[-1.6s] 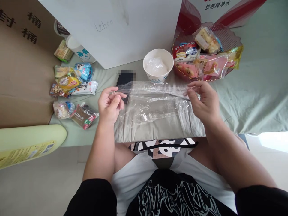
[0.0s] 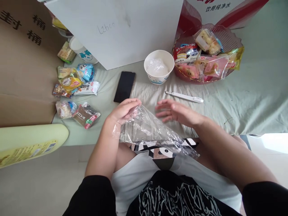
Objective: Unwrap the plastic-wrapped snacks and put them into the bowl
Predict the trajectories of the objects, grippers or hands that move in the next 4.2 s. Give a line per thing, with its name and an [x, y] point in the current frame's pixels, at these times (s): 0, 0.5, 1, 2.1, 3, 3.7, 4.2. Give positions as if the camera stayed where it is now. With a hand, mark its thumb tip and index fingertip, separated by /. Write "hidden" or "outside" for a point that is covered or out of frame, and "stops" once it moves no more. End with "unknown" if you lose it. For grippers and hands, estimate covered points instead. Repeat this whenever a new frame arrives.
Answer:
clear plastic wrap sheet: [151, 129] [151, 102] [154, 103] [157, 107] [154, 104] [156, 109] [159, 96]
left hand: [142, 102]/[138, 106] [134, 101]/[155, 94] [142, 97]/[138, 92] [145, 105]/[145, 105] [150, 104]/[145, 103] [140, 100]/[140, 107] [142, 100]/[138, 100]
right hand: [168, 108]/[162, 106] [159, 106]/[162, 109] [162, 101]/[165, 104] [169, 104]/[169, 106] [163, 105]/[165, 102] [172, 99]/[170, 107] [169, 103]/[173, 104]

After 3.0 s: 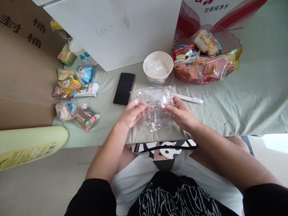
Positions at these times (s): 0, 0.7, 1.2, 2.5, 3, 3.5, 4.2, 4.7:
clear plastic wrap sheet: [154, 106] [156, 111] [159, 97] hidden [157, 65] stops
clear plastic wrap sheet: [86, 118] [86, 118] [86, 118] hidden [86, 113] [100, 120] [150, 103] [149, 106]
brown snack packet: [86, 118] [86, 118] [86, 118] hidden [86, 113] [100, 120] [149, 104] [148, 106]
white utility knife: [185, 98] [185, 98] [185, 98] [185, 98] [185, 98] [185, 98] [175, 99] [163, 108]
left hand: [149, 105]/[145, 105] [140, 101]/[139, 108] [142, 101]/[137, 101] [161, 65]/[162, 61] [93, 113]/[85, 107] [103, 125]/[102, 114] [151, 106]/[151, 95] [158, 114]/[147, 90]
right hand: [163, 106]/[164, 103] [172, 100]/[170, 108] [169, 104]/[173, 105] [175, 102]/[173, 102] [166, 108]/[166, 107] [164, 111]/[165, 111] [178, 103]/[174, 99] [165, 110]/[162, 107]

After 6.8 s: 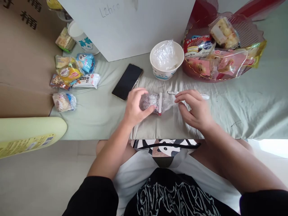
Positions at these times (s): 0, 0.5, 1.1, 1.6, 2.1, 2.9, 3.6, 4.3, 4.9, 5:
clear plastic wrap sheet: [158, 103] [158, 106] [158, 106] [152, 104] [150, 107] [161, 104] [153, 114] [156, 105] [158, 99] [159, 98]
brown snack packet: [152, 103] [154, 105] [154, 106] [151, 104] [160, 107] [159, 105] [158, 109] [177, 98] [282, 29] [235, 45]
left hand: [154, 105]/[147, 95] [155, 110]/[151, 100] [151, 105]/[147, 103] [131, 91]/[129, 96] [117, 88]/[116, 95] [144, 109]/[144, 111] [140, 94]/[134, 99] unknown
right hand: [181, 103]/[175, 104] [170, 111]/[169, 113] [170, 113]/[169, 109] [170, 112]/[166, 106] [188, 101]/[181, 102] [181, 99]/[181, 102] [166, 116]/[164, 110] [183, 97]/[181, 91] [251, 55]/outside [236, 56]/[255, 27]

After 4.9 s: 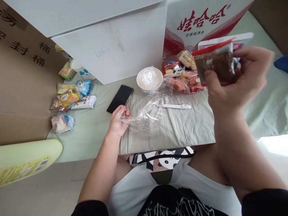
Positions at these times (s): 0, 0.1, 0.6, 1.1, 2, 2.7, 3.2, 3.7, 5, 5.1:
clear plastic wrap sheet: [146, 114] [147, 113] [150, 110] [152, 110] [145, 107] [143, 123] [166, 116] [146, 116] [141, 120] [140, 128]
brown snack packet: [217, 62] [197, 69] [187, 74] [189, 75] [205, 56] stops
left hand: [127, 108]/[124, 112] [128, 109]/[126, 113] [131, 108]/[128, 113] [131, 109]/[128, 113] [130, 108]/[128, 113] [120, 123]/[122, 136] [160, 143]/[152, 118] [116, 106]/[122, 116] [105, 111]/[111, 112] [104, 112]/[110, 113]
right hand: [204, 78]/[217, 59] [198, 77]/[203, 59] [192, 80]/[193, 64] [192, 83]/[196, 70] [208, 78]/[202, 71] [150, 121]/[154, 105] [163, 109]/[164, 103] [163, 108]/[163, 99] [167, 112]/[166, 95] [167, 114]/[164, 95]

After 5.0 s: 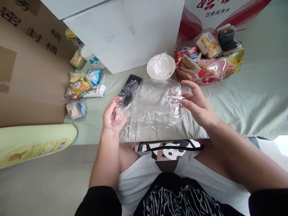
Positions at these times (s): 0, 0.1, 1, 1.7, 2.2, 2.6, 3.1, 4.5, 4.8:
clear plastic wrap sheet: [151, 108] [149, 116] [151, 116] [155, 107] [164, 142] [147, 125] [160, 112] [157, 123] [153, 119]
left hand: [114, 98]/[120, 99] [114, 98]/[120, 100] [131, 117]/[125, 107] [121, 107]/[120, 109] [140, 114]/[134, 118] [110, 102]/[137, 99] [144, 114]/[157, 108] [147, 113]/[145, 116] [135, 101]/[142, 104]
right hand: [179, 100]/[178, 83] [179, 102]/[175, 83] [183, 100]/[182, 88] [185, 102]/[189, 106] [178, 116]/[170, 111] [157, 128]/[159, 128] [170, 112]/[168, 110] [165, 114]/[168, 113] [159, 119]/[162, 113]

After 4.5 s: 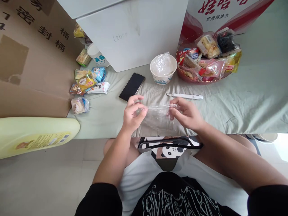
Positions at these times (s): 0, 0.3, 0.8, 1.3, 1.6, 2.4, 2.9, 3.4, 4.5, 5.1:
clear plastic wrap sheet: [158, 117] [155, 113] [158, 108] [161, 109] [159, 103] [140, 99] [167, 66] hidden hidden hidden
brown snack packet: [226, 42] [226, 42] [226, 42] [226, 42] [226, 42] [226, 42] [226, 42] [226, 42] [285, 45] outside
white paper bowl: [163, 68] [163, 68] [163, 68] [163, 68] [163, 68] [163, 68] [163, 68] [163, 68] [208, 45] outside
pink plastic bowl of snacks: [208, 59] [208, 59] [208, 59] [208, 59] [208, 59] [208, 59] [208, 59] [208, 59] [266, 64] outside
left hand: [149, 107]/[147, 111] [138, 95]/[144, 99] [151, 104]/[152, 104] [146, 102]/[149, 108] [145, 100]/[140, 94] [140, 101]/[141, 101] [164, 63]/[166, 63] unknown
right hand: [166, 108]/[169, 108] [160, 113]/[163, 108] [159, 111]/[163, 110] [176, 95]/[174, 102] [168, 103]/[171, 99] [164, 109]/[164, 107] [173, 100]/[172, 100] [184, 96]/[182, 97] [255, 92]/[248, 95] [287, 82]/[283, 88]

